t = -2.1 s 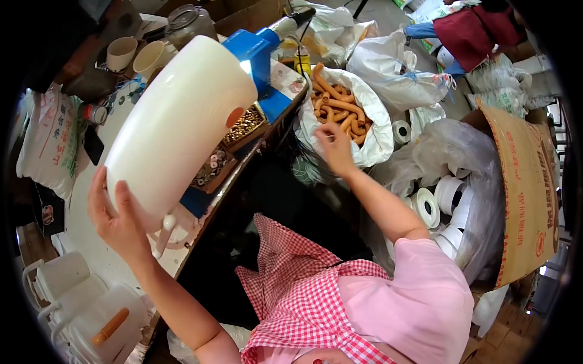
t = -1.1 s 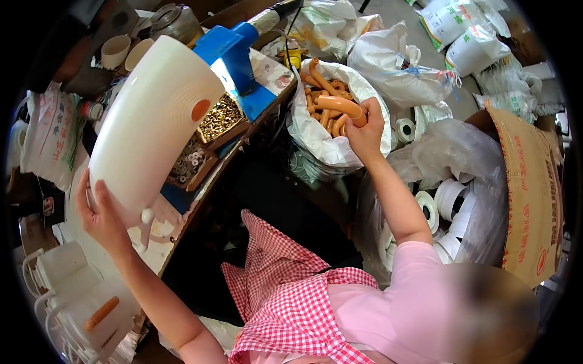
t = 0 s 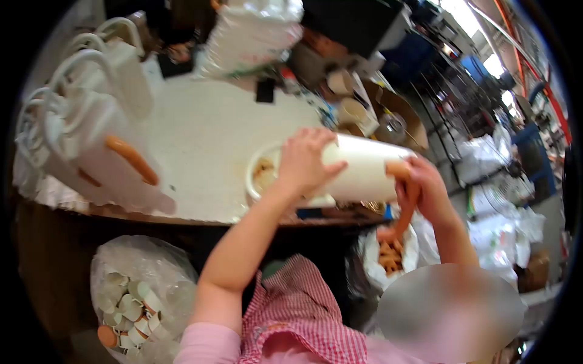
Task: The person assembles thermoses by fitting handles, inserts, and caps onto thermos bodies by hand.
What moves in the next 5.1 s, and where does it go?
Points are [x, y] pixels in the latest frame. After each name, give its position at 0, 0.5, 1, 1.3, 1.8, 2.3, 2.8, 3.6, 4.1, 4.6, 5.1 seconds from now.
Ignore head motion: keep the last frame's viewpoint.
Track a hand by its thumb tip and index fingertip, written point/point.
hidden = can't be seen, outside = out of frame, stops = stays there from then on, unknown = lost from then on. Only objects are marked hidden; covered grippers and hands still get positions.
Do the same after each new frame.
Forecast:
white thermos body: [351, 169] [340, 171] [333, 172] [336, 168] [333, 162] [326, 156] [355, 166] [356, 162] [276, 203] [274, 203] [272, 198]
curved orange handle: [407, 200] [385, 164] [376, 160] [370, 162] [348, 134] [363, 139] [378, 144] [359, 107] [251, 166] [244, 174] [234, 170]
small brass rivet: hidden hidden hidden hidden hidden hidden hidden hidden hidden [381, 191] [348, 147]
left hand: [341, 163]/[331, 139] [337, 163]/[328, 138] [335, 164]/[325, 139] [335, 165]/[326, 140] [335, 161]/[328, 136] [335, 164]/[329, 137] [338, 163]/[338, 134] [343, 113]/[329, 108] [229, 189]/[219, 180] [224, 198]/[214, 188] [210, 192]/[199, 186]
right hand: [411, 167]/[396, 172] [343, 125]/[348, 136] [340, 130]/[347, 139] [334, 136]/[346, 139] [331, 139]/[352, 143] [331, 139]/[350, 143] [428, 161]/[432, 159] [390, 204]/[388, 203] [370, 195]/[370, 194] [381, 190]/[383, 189] [357, 149]/[353, 147]

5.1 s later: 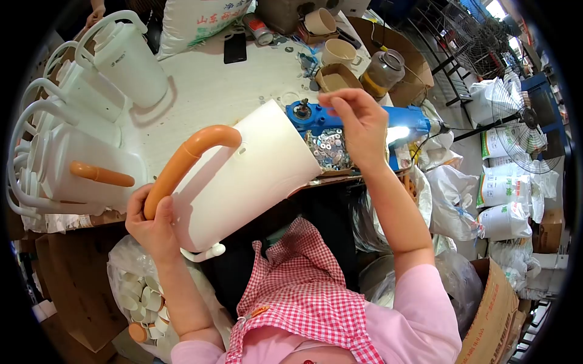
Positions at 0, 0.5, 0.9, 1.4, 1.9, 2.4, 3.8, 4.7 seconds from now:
white thermos body: [237, 177] [236, 178] [238, 180] [243, 170] [283, 115] [279, 119] [300, 136] [298, 131]
curved orange handle: [187, 157] [180, 163] [182, 164] [186, 145] [249, 75] [255, 72] [303, 80] [303, 84]
small brass rivet: [321, 98] [300, 102] [300, 103] [309, 100] hidden hidden hidden hidden
left hand: [165, 190]/[156, 185] [163, 199]/[152, 192] [164, 200]/[151, 193] [162, 180]/[148, 171] [227, 94]/[206, 83] [234, 85]/[221, 82] [319, 93]/[303, 87] [315, 98]/[300, 88]
right hand: [333, 99]/[330, 96] [308, 92]/[306, 92] [306, 96]/[305, 95] [309, 139]/[297, 136] [342, 110]/[330, 97] [336, 107]/[324, 101] stops

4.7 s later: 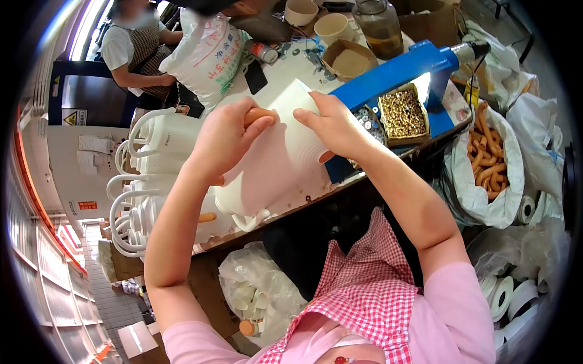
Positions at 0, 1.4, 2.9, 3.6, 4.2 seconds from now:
white thermos body: [273, 155] [291, 166] [362, 267] [344, 264] [342, 265]
curved orange handle: [253, 116] [241, 148] [329, 276] [331, 285] [328, 285]
round white thermos base: hidden hidden [416, 240] [391, 237] [387, 245]
left hand: [268, 122]/[257, 118] [267, 118]/[264, 114] [320, 293]/[321, 272] [324, 300]/[321, 283] [326, 295]/[319, 283]
right hand: [297, 110]/[299, 108] [300, 117]/[306, 109] [418, 282]/[433, 237] [402, 266]/[406, 226] [395, 262]/[387, 195]

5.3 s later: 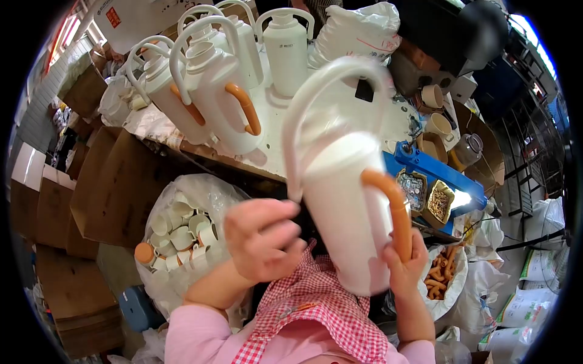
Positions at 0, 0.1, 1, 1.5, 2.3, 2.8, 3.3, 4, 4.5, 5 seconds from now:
white thermos body: [346, 205] [351, 154] [292, 114] [181, 218] hidden hidden hidden [194, 231] stops
curved orange handle: [396, 209] [394, 172] [319, 117] [155, 191] hidden hidden hidden [163, 217] stops
round white thermos base: [366, 282] [341, 232] [275, 169] [213, 237] hidden hidden hidden [208, 245] stops
white thermos with orange handle: [223, 100] [223, 100] [207, 112] [164, 271] hidden hidden hidden [161, 271] stops
white thermos with orange handle: [286, 56] [286, 56] [286, 56] [286, 56] [286, 56] [255, 150] [267, 245] [311, 272] [329, 269] [334, 267]
left hand: [303, 234]/[293, 224] [284, 211]/[270, 196] [195, 143]/[192, 146] [144, 241]/[139, 237] [277, 27]/[273, 8] [193, 74]/[188, 77] [163, 277]/[176, 275] [288, 267]/[279, 207] [339, 262]/[340, 251] [356, 259]/[355, 245]
right hand: [382, 248]/[393, 235] [362, 212]/[371, 206] [295, 144]/[303, 144] [160, 205]/[163, 190] [307, 237]/[305, 229] [338, 221]/[344, 212] [353, 236]/[336, 242] [382, 270]/[387, 263] [434, 207]/[436, 207] [434, 202]/[437, 202]

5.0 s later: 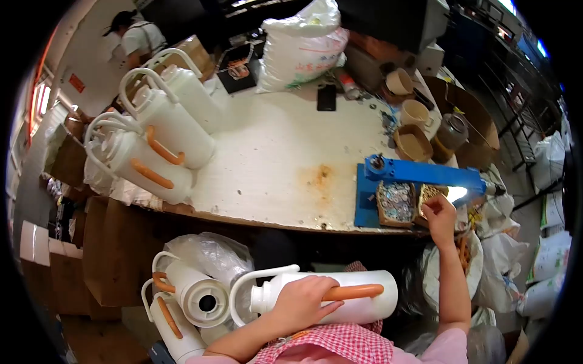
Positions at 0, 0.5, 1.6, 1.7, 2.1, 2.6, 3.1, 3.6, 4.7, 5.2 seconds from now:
white thermos with orange handle: [332, 298] [335, 295] [322, 294] [323, 294] [321, 294] [317, 295] [328, 293] [331, 291] [345, 167] [294, 193]
small brass rivet: [424, 206] [380, 154] hidden hidden hidden hidden hidden hidden hidden hidden
small metal washer: hidden hidden hidden hidden hidden hidden [397, 187] [381, 149] hidden hidden
left hand: [340, 302]/[335, 289] [342, 296]/[338, 280] [339, 295]/[331, 281] [340, 294]/[335, 278] [340, 294]/[334, 280] [341, 292]/[334, 280] [344, 293]/[340, 278] [341, 291]/[337, 275] [309, 164]/[304, 146] [199, 159]/[216, 149]
right hand: [424, 208]/[429, 206] [382, 148]/[383, 147] [404, 193]/[407, 194] [405, 202]/[406, 199] [403, 206]/[405, 204] [411, 202]/[411, 201] [402, 194]/[402, 190] [388, 156]/[386, 153] [398, 180]/[391, 167] [352, 193]/[348, 186]

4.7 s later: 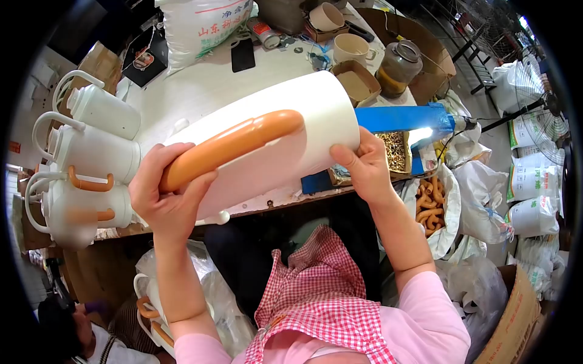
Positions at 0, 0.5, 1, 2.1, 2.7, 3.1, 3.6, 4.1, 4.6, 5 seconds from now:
white thermos with orange handle: [264, 141] [211, 193] [161, 252] [166, 85] [164, 58] [173, 59] stops
white thermos body: [108, 113] [108, 113] [108, 113] [108, 117] [119, 103] [171, 222] [314, 243] [312, 239] [238, 242] [238, 156]
left hand: [206, 165]/[188, 148] [91, 216]/[107, 188] [142, 270]/[134, 275] [94, 88]/[77, 93] [109, 87]/[109, 73] [90, 266]/[66, 245] [249, 285]/[246, 275] [247, 277]/[247, 267] [157, 291]/[155, 286] [120, 206]/[121, 197]
right hand: [336, 147]/[325, 128] [279, 176]/[273, 165] [258, 236]/[259, 213] [174, 113]/[180, 111] [180, 96]/[193, 81] [254, 200]/[244, 202] [380, 209]/[386, 204] [377, 186]/[379, 183] [290, 245]/[284, 214] [302, 146]/[301, 120]

